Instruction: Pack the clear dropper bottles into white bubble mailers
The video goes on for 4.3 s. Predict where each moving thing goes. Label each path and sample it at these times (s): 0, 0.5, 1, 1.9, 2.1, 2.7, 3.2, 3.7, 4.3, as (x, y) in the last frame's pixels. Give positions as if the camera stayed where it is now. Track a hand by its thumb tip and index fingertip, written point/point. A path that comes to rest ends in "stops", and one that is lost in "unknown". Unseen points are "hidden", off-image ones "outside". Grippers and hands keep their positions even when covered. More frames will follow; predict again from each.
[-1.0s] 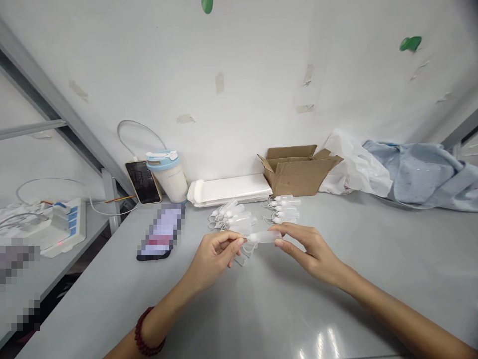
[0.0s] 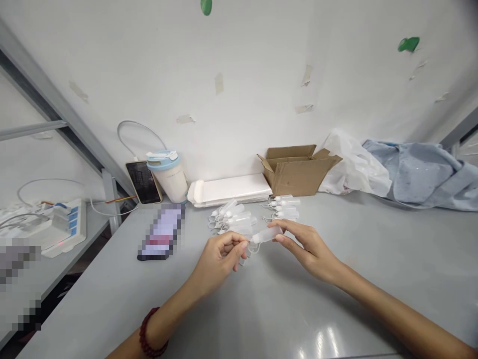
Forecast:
clear dropper bottle with white cap: (267, 235) (263, 241) (266, 233) (246, 241) (246, 241) (246, 241) hidden hidden hidden
clear dropper bottle with white cap: (285, 220) (285, 220) (285, 221) (285, 221) (285, 226) (279, 227) (273, 241) (271, 245) (269, 248)
left hand: (248, 243)/(250, 250) (246, 245)/(244, 259) (242, 233)/(246, 244) (221, 217)/(221, 214) (221, 219)/(221, 214) (242, 239)/(244, 230) (247, 241)/(252, 253) (249, 240)/(253, 255) (251, 241)/(252, 258)
right hand: (279, 235)/(268, 228) (276, 242)/(265, 237) (281, 236)/(269, 226) (292, 225)/(285, 223) (286, 228)/(282, 227) (282, 223)/(275, 222) (272, 238)/(269, 239) (269, 242)/(267, 247) (267, 244)/(265, 253)

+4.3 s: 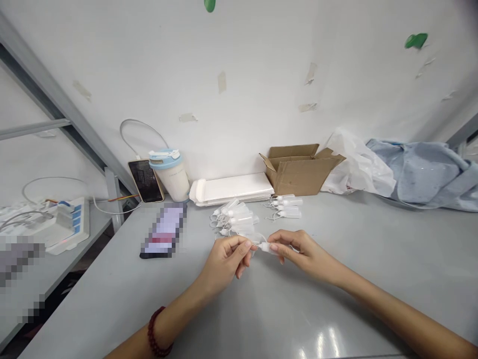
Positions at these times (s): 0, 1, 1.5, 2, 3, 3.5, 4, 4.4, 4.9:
clear dropper bottle with white cap: (272, 247) (272, 246) (272, 253) (271, 253) (257, 237) (248, 242) (248, 242) (248, 242) hidden
clear dropper bottle with white cap: (290, 213) (290, 213) (290, 213) (290, 213) (290, 213) (290, 213) (291, 216) (288, 221) (278, 241)
left hand: (253, 240)/(255, 257) (252, 239)/(259, 252) (256, 252)/(256, 267) (254, 244)/(255, 267) (243, 239)/(238, 250) (233, 234)/(233, 238) (229, 225)/(230, 225) (238, 232)/(241, 234) (247, 238)/(248, 248)
right hand: (270, 244)/(267, 253) (272, 241)/(270, 253) (269, 246)/(269, 260) (268, 245)/(267, 259) (277, 229)/(273, 224) (291, 220)/(283, 215) (291, 220)/(286, 216) (282, 223)/(282, 222) (275, 245)/(269, 239)

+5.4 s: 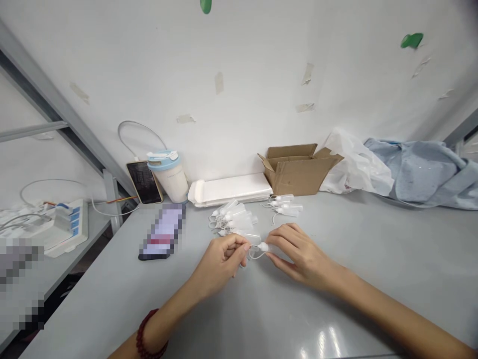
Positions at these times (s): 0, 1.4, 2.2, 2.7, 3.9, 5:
clear dropper bottle with white cap: (271, 248) (271, 258) (247, 243) hidden hidden hidden
clear dropper bottle with white cap: (288, 211) (288, 211) (288, 214) (288, 215) (276, 236) (270, 244)
left hand: (250, 245)/(252, 254) (255, 254)/(255, 267) (226, 219)/(226, 227) (226, 217)/(224, 230) (248, 239)/(252, 246) (248, 242)/(250, 243)
right hand: (272, 252)/(265, 248) (272, 264)/(264, 260) (283, 220)/(278, 210) (290, 217)/(285, 212) (277, 243)/(271, 234) (274, 251)/(269, 243)

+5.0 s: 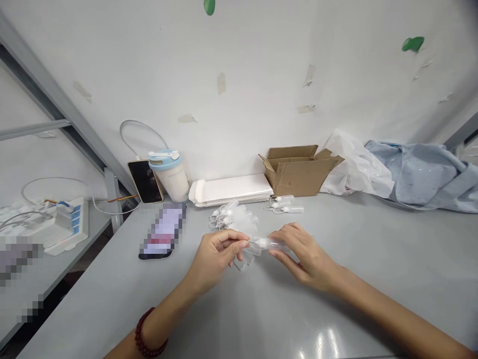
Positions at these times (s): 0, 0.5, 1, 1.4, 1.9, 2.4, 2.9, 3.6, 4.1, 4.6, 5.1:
clear dropper bottle with white cap: (270, 243) (270, 244) (270, 244) (270, 244) (268, 247) (266, 249) (268, 245) (259, 237) (260, 245) stops
clear dropper bottle with white cap: (293, 209) (293, 209) (293, 209) (293, 209) (293, 209) (293, 209) (293, 209) (293, 209) (293, 209) (292, 213) (276, 230)
left hand: (248, 242)/(250, 243) (248, 242)/(251, 245) (248, 240)/(251, 246) (248, 242)/(251, 246) (250, 246)/(252, 251) (253, 247)/(255, 251) (252, 248)/(256, 252) (242, 236)/(241, 242) (226, 220)/(227, 222) (229, 223)/(227, 226) (239, 229)/(239, 227)
right hand: (275, 251)/(269, 243) (275, 252)/(268, 244) (275, 252)/(269, 244) (275, 252)/(269, 243) (273, 255)/(264, 246) (273, 256)/(264, 247) (274, 250)/(267, 243) (275, 239)/(270, 227) (295, 215)/(290, 206) (290, 216)/(288, 215) (278, 234)/(271, 228)

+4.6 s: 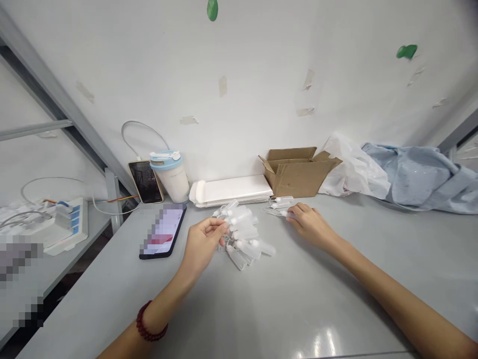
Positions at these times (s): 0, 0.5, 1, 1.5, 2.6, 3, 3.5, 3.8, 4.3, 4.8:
clear dropper bottle with white cap: (291, 213) (277, 229) (272, 240) (273, 241) (272, 244) (272, 245) (272, 247) (272, 251) stops
left hand: (230, 223)/(228, 226) (240, 229)/(240, 227) (249, 241)/(250, 248) (250, 244)/(253, 252) (252, 249)/(255, 257) (252, 248)/(253, 264) (253, 251)/(255, 268) (254, 255)/(257, 270) (254, 256)/(258, 268) (254, 254)/(255, 264)
right hand: (290, 217)/(288, 216) (278, 234)/(271, 228) (274, 245)/(265, 239) (275, 247)/(265, 242) (275, 249)/(263, 243) (276, 251)/(263, 243) (276, 252)/(263, 247) (276, 255)/(262, 251) stops

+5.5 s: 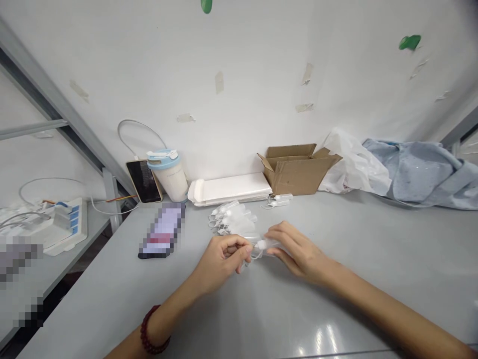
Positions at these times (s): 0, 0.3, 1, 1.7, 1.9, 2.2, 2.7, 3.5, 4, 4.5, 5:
clear dropper bottle with white cap: (269, 244) (249, 242) (249, 242) (249, 242) (249, 242) hidden hidden hidden hidden hidden hidden
clear dropper bottle with white cap: (280, 203) (280, 203) (282, 209) (272, 222) (272, 226) (269, 231) (266, 237) (265, 240) (264, 240) (261, 244) (261, 247)
left hand: (252, 248)/(252, 258) (230, 221)/(227, 233) (228, 222)/(228, 220) (236, 229)/(239, 226) (236, 229)/(242, 226) (243, 234)/(246, 247) (245, 236)/(246, 253) (245, 235)/(244, 254) (244, 234)/(242, 255) (247, 238)/(243, 256) (250, 242)/(245, 261)
right hand: (272, 250)/(264, 240) (284, 213)/(281, 199) (285, 213)/(279, 206) (282, 227)/(274, 217) (285, 230)/(275, 220) (281, 235)/(272, 225) (279, 242)/(268, 232) (278, 247)/(269, 235) (277, 247)/(268, 236) (276, 251)/(265, 242) (273, 255)/(265, 244)

